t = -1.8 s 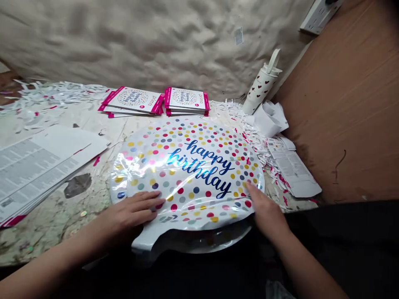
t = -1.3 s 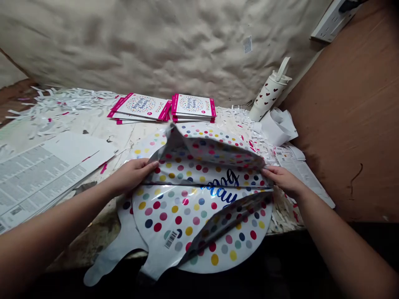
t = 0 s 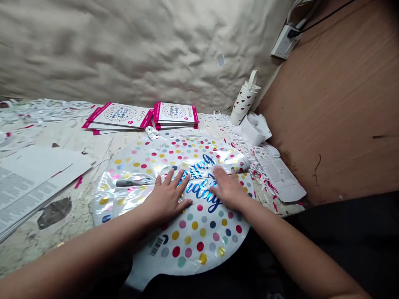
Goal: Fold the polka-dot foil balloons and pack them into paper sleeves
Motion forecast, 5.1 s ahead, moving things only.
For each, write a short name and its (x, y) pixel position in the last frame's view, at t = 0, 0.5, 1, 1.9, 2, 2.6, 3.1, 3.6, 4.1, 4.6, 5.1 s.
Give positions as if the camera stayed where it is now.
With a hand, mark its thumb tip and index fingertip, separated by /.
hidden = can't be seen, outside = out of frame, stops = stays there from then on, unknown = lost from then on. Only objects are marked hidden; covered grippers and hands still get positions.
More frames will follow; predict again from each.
polka-dot happy birthday foil balloon: (186, 162) (178, 164) (160, 161) (178, 138) (163, 187) (180, 207) (179, 182) (185, 182) (187, 206) (189, 182) (186, 185)
left hand: (191, 200)/(190, 177) (200, 202)/(190, 176) (171, 210)/(174, 209) (142, 202)/(142, 181) (111, 181)/(115, 171) (195, 196)/(200, 176) (177, 207)/(188, 190) (186, 223)/(191, 194) (173, 217)/(190, 199) (173, 194)/(169, 205) (175, 197)/(176, 189)

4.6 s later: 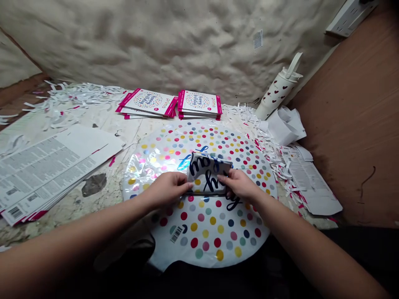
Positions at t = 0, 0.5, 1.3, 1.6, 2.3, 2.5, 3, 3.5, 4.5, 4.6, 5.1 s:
polka-dot happy birthday foil balloon: (209, 175) (206, 178) (200, 179) (200, 177) (215, 173) (215, 160) (228, 170) (215, 176) (211, 151) (208, 156) hidden
white and pink paper sleeve: (61, 171) (61, 171) (61, 171) (61, 171) (50, 172) (160, 194) (176, 215) (179, 213) (212, 155) (212, 157) (206, 184)
left hand: (193, 185)/(188, 194) (195, 188)/(196, 179) (190, 194)/(186, 200) (189, 200)/(190, 194) (48, 159)/(55, 145) (161, 216)/(171, 190) (197, 190)/(201, 186) (198, 190)/(200, 190) unknown
right hand: (219, 178)/(219, 183) (214, 172)/(218, 178) (196, 177)/(196, 158) (205, 182)/(204, 145) (219, 172)/(216, 170) (217, 162)/(216, 163) (231, 172)/(230, 170) (219, 162)/(220, 162) (226, 166)/(227, 150) (219, 170)/(225, 153) (235, 157)/(237, 147)

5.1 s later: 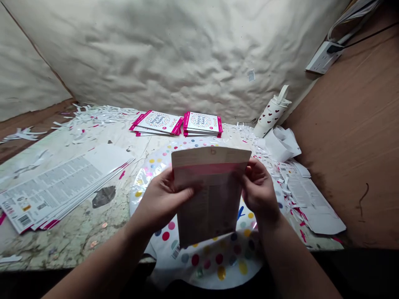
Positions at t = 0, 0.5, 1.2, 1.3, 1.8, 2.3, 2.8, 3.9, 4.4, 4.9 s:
polka-dot happy birthday foil balloon: (209, 203) (209, 203) (209, 203) (209, 203) (209, 203) (209, 203) (209, 203) (209, 203) (209, 203) (209, 195)
white and pink paper sleeve: (209, 195) (217, 222) (215, 210) (206, 196) (205, 198) (207, 192) (206, 188) (216, 194) (149, 118) (161, 120)
left hand: (199, 185)/(195, 165) (204, 198)/(201, 202) (199, 196)/(198, 204) (196, 193)/(194, 205) (183, 214)/(196, 206) (199, 218)/(194, 217) (203, 216)/(199, 229) (184, 210)/(200, 189) (147, 127)/(156, 121) unknown
right hand: (234, 171)/(235, 162) (207, 197)/(202, 195) (245, 173)/(242, 170) (251, 173)/(255, 160) (227, 212)/(212, 200) (222, 220)/(219, 220) (218, 216)/(209, 203) (229, 193)/(229, 177) (228, 199)/(228, 186) (249, 265)/(229, 247)

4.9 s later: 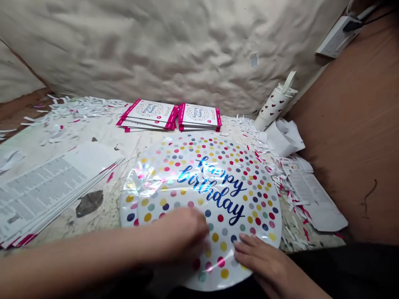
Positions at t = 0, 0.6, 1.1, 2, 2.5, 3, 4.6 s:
polka-dot happy birthday foil balloon: (209, 198) (213, 205) (215, 203) (207, 205) (214, 202) (209, 199) (215, 169)
right hand: (254, 272)/(232, 254) (242, 167)/(247, 155) (250, 236)/(234, 234) (254, 199)/(257, 200) (260, 256)/(239, 229) (272, 257)/(255, 246) (271, 170)/(269, 176)

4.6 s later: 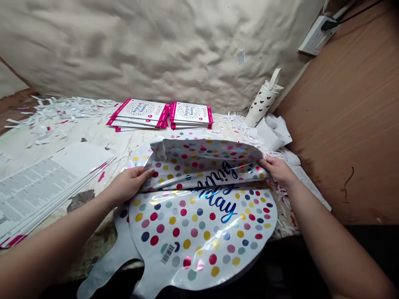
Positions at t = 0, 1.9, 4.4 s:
polka-dot happy birthday foil balloon: (206, 164) (165, 166) (195, 189)
right hand: (258, 163)/(258, 169) (158, 206)/(141, 189) (218, 201)/(206, 198)

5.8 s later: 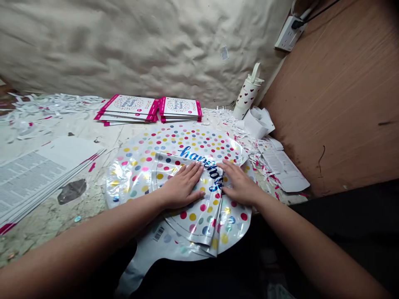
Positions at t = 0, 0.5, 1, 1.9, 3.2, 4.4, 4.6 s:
polka-dot happy birthday foil balloon: (190, 199) (189, 197) (189, 197) (189, 198) (182, 187) (200, 228) (198, 237)
left hand: (205, 194)/(205, 169) (206, 193)/(205, 169) (206, 192)/(202, 167) (215, 210)/(226, 183) (188, 218)/(194, 195) (180, 227)/(198, 211) (177, 239)/(195, 224)
right hand: (225, 186)/(216, 166) (221, 186)/(214, 170) (219, 173)/(215, 172) (249, 200)/(253, 193) (219, 180)/(219, 186) (217, 214)/(220, 187) (212, 229)/(198, 229)

